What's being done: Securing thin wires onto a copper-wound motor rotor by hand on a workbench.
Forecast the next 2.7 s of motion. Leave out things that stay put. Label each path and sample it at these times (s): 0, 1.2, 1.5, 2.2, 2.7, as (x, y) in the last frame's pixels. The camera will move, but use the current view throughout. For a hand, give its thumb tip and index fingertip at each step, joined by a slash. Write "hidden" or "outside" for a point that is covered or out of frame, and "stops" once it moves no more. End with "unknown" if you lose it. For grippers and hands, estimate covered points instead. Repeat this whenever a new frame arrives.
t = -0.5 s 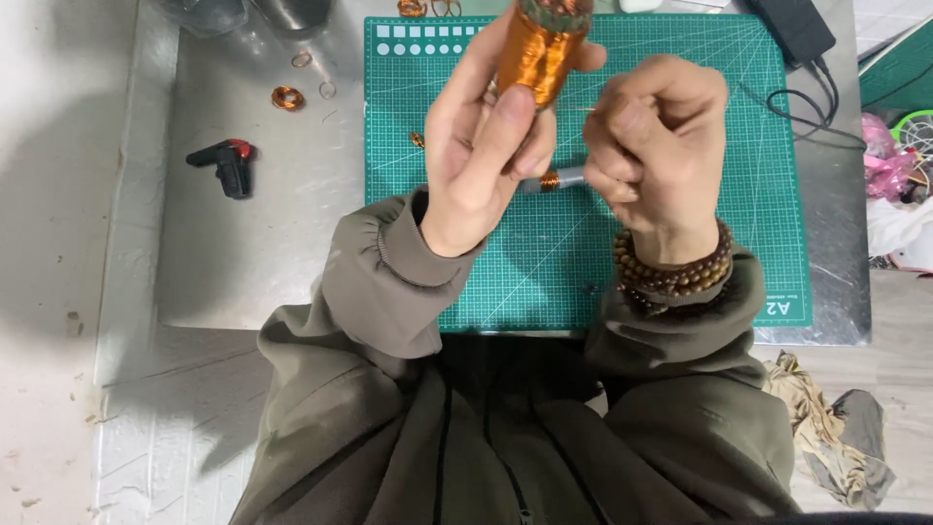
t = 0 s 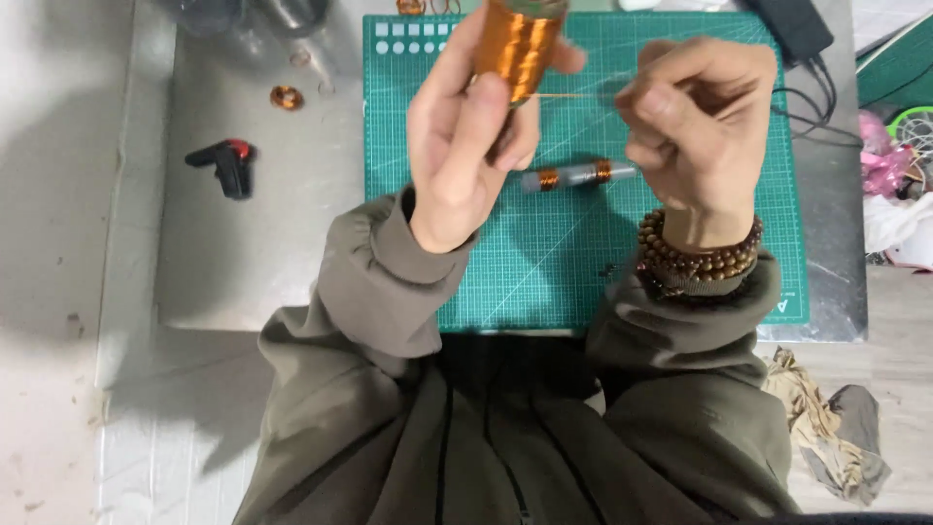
copper-wound motor rotor: (518, 44) (507, 75) (454, 47) (567, 83) (552, 69)
thin copper wire: (580, 96) (604, 135) stops
left hand: (486, 94)/(513, 11) (474, 127)/(514, 41) (429, 95)/(483, 12) (533, 148)/(553, 43) (521, 128)/(537, 28)
right hand: (646, 83)/(638, 106) (788, 165)/(794, 174) (807, 202)/(805, 207) (680, 213)/(692, 129) (564, 124)/(570, 130)

